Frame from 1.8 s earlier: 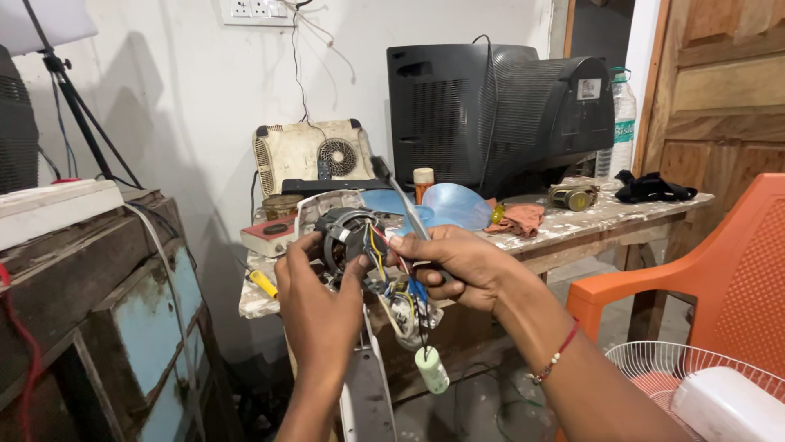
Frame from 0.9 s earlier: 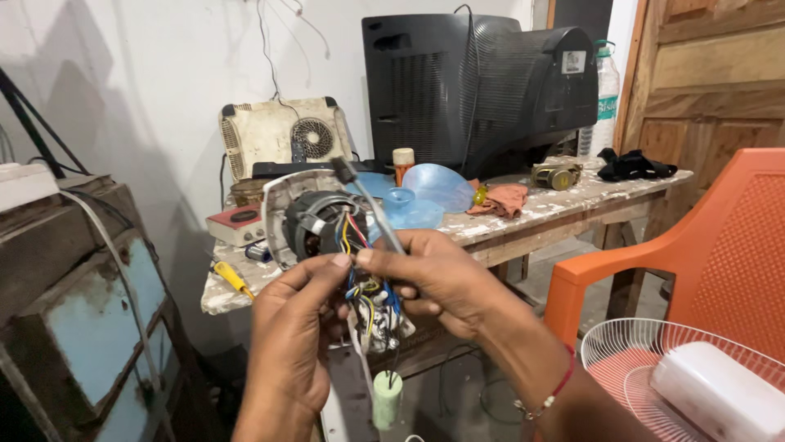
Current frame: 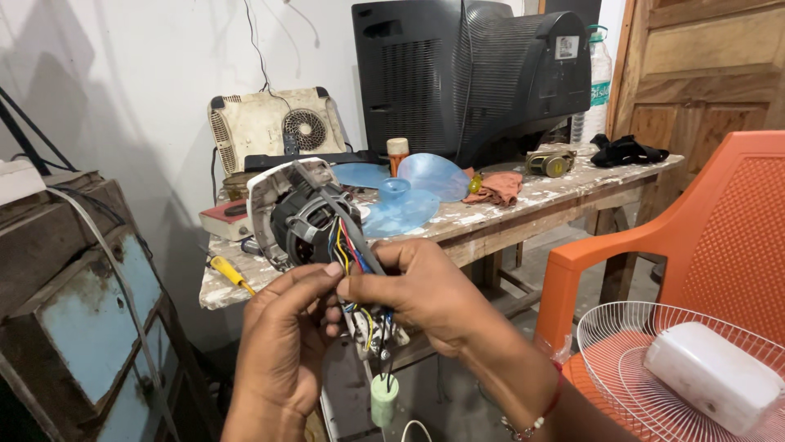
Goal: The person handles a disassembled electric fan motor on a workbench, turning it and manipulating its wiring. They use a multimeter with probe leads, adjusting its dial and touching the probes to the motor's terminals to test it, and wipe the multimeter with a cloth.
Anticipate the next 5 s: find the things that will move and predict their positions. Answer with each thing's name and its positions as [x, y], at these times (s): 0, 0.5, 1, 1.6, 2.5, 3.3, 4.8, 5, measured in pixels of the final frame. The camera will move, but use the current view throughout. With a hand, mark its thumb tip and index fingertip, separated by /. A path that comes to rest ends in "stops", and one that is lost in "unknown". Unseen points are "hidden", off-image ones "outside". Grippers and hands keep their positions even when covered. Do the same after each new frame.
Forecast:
fan motor with white housing: [313, 223] [325, 224] [326, 226] [324, 233] [320, 236] [304, 241] hidden hidden
white switch block with coloured wires: [372, 328] [381, 323] [390, 317] [398, 307] [405, 308] [365, 341] hidden hidden
grey toothbrush: [348, 227] [377, 221] [418, 250] [459, 255] [496, 265] [426, 288] [397, 318] [446, 312]
left hand: [329, 272]/[334, 270] [345, 271]/[345, 271] [374, 320]/[364, 293] [402, 327]/[375, 298] [391, 324]/[370, 292] [322, 310]/[314, 300] [280, 293]/[269, 318] [290, 260]/[282, 277]
right hand: [345, 285]/[339, 281] [371, 269]/[363, 270] [419, 286]/[395, 287] [426, 315]/[435, 273] [435, 310]/[444, 271] [406, 331]/[399, 320] [403, 330]/[394, 308] [372, 300]/[369, 290]

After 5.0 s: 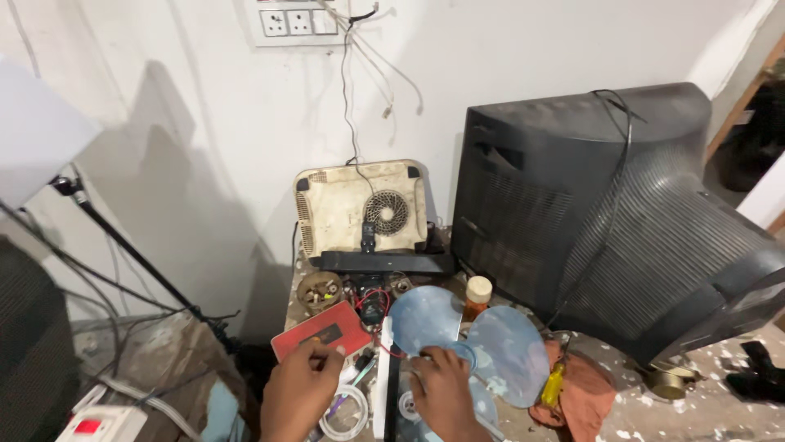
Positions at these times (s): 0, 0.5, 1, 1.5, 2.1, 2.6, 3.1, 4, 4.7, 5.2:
green digital multimeter: [372, 302] [372, 302] [372, 302] [372, 302] [364, 297] [358, 301] [373, 317] [358, 313] [368, 302] [344, 292]
long black plastic bar: [385, 263] [385, 263] [385, 263] [385, 263] [385, 263] [385, 263] [385, 263] [376, 244] [370, 250] [377, 265]
left hand: [338, 355]/[330, 361] [364, 326]/[358, 331] [353, 351]/[347, 342] [325, 368]/[314, 357] [315, 383]/[305, 373] [326, 379]/[313, 368] [353, 358]/[336, 345] [384, 322]/[351, 325] [393, 308]/[353, 309] [372, 286]/[325, 298]
right hand: [414, 376]/[413, 364] [387, 354]/[386, 344] [397, 321]/[389, 307] [347, 339]/[371, 307] [340, 334]/[372, 308] [340, 326]/[371, 312] [383, 303]/[385, 296] [385, 296]/[379, 269] [386, 297]/[382, 275] [389, 305]/[382, 279]

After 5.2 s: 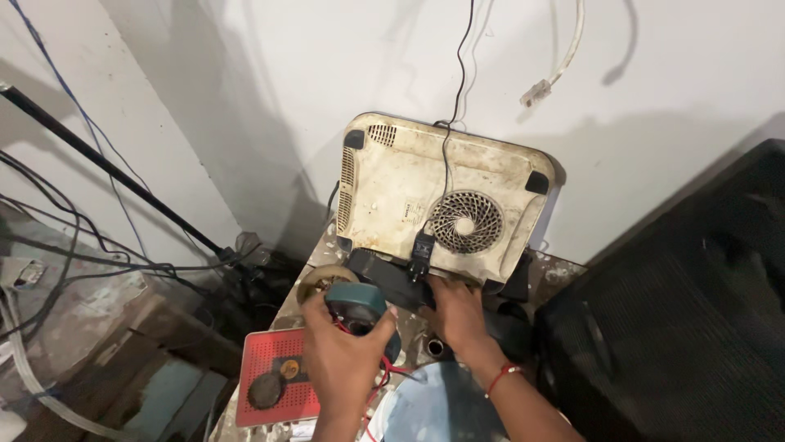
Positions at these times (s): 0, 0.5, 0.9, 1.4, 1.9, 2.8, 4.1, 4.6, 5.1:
green digital multimeter: [356, 304] [338, 291] [388, 283] [441, 248] [567, 246] [257, 367] outside outside outside
red and black probe leads: [390, 367] [386, 388] [342, 373] [344, 359] [322, 366] hidden hidden hidden hidden
long black plastic bar: [411, 287] [462, 305] stops
left hand: [393, 311]/[334, 297] [378, 286]/[317, 281] [330, 275]/[343, 274] [327, 287]/[348, 275] [329, 334]/[319, 302] outside outside outside outside
right hand: [422, 312]/[427, 277] [375, 316]/[372, 291] [407, 289]/[391, 273] [473, 259]/[436, 248] [613, 255]/[558, 240] [314, 373]/[193, 352] outside outside outside

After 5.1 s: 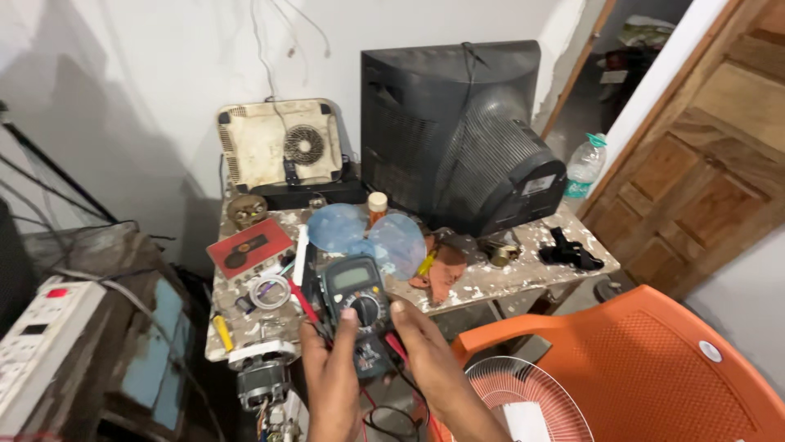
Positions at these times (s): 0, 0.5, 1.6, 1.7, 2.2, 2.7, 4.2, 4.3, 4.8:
green digital multimeter: [361, 314] [379, 274] [400, 312] [403, 312] [404, 316] [402, 305] [201, 327] [200, 331] [177, 307]
red and black probe leads: [307, 302] [339, 266] [371, 319] [374, 317] [375, 323] [372, 312] [101, 313] [95, 303] [71, 268]
orange cloth: [443, 270] [443, 270] [456, 302] [473, 302] [533, 317] [533, 295] [280, 335] [284, 325] [273, 297]
left hand: [346, 310]/[339, 299] [374, 272]/[355, 274] [401, 313]/[386, 321] [402, 312]/[386, 317] [401, 317]/[389, 323] [399, 306]/[388, 310] [142, 356]/[149, 313] [133, 339]/[146, 292] [117, 313]/[134, 270]
right hand: [399, 301]/[380, 300] [425, 287]/[421, 287] [480, 288]/[476, 284] [493, 301]/[490, 296] [569, 312]/[556, 303] [544, 292]/[549, 277] [265, 310]/[259, 280] [260, 285]/[251, 258] [234, 265]/[223, 217]

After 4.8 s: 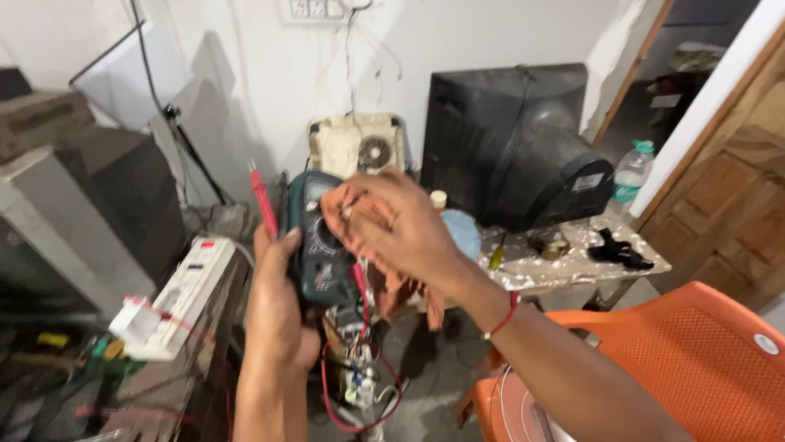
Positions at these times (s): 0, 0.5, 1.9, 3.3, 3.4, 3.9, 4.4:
green digital multimeter: [321, 238] [296, 309] [309, 424] [304, 435] [293, 430] [327, 410] [333, 437]
red and black probe leads: [269, 205] [254, 266] [257, 398] [251, 400] [239, 401] [284, 371] [296, 371]
orange cloth: [374, 246] [350, 318] outside [337, 419] outside [315, 437] [319, 409]
left hand: [292, 234]/[297, 213] [276, 303]/[276, 269] [280, 423]/[274, 397] [265, 441]/[273, 408] [254, 428]/[264, 393] [289, 401]/[309, 386] [293, 414]/[310, 376]
right hand: [356, 216]/[351, 183] [328, 300]/[322, 277] [351, 426]/[336, 412] [344, 414]/[330, 389] [348, 428]/[332, 404] [336, 434]/[308, 414] [336, 413]/[313, 402]

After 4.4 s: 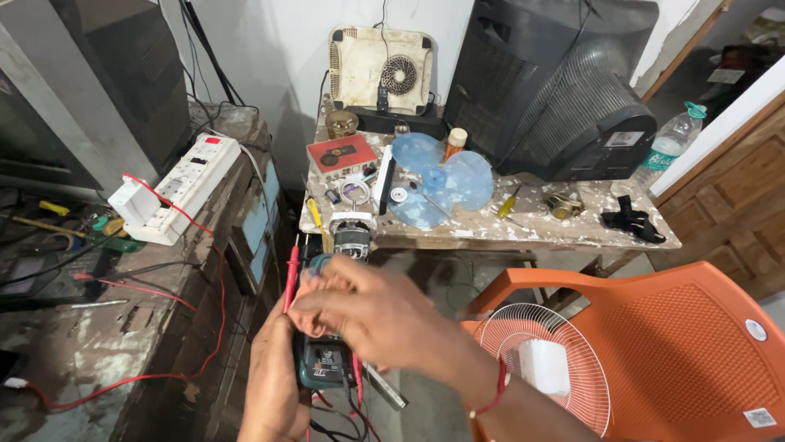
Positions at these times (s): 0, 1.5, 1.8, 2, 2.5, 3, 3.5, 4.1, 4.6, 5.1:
green digital multimeter: [324, 338] [242, 285] [250, 281] [260, 289] [282, 294] [280, 311] [268, 327] [318, 379] [323, 352] [317, 364]
red and black probe leads: [294, 273] [171, 292] [184, 276] [187, 264] [229, 255] [244, 260] [224, 270] [269, 279] [304, 287] [291, 297]
orange cloth: [314, 307] [366, 341] [377, 329] [399, 295] [334, 267] [316, 323] [290, 330] [320, 282] [360, 286] [316, 257]
left hand: [288, 310]/[308, 280] [196, 289]/[219, 260] [199, 282]/[242, 246] [208, 286]/[252, 251] [236, 273]/[279, 253] [247, 283]/[288, 269] [227, 317]/[274, 302] [308, 314]/[325, 289] [307, 313]/[328, 300] [299, 320]/[311, 317]
right hand: [330, 313]/[309, 299] [353, 344]/[349, 314] [371, 280]/[372, 266] [395, 236]/[392, 223] [323, 243]/[323, 229] [309, 302]/[314, 287] [283, 339]/[296, 302] [282, 284]/[316, 247] [335, 223]/[326, 224] [283, 248]/[298, 220]

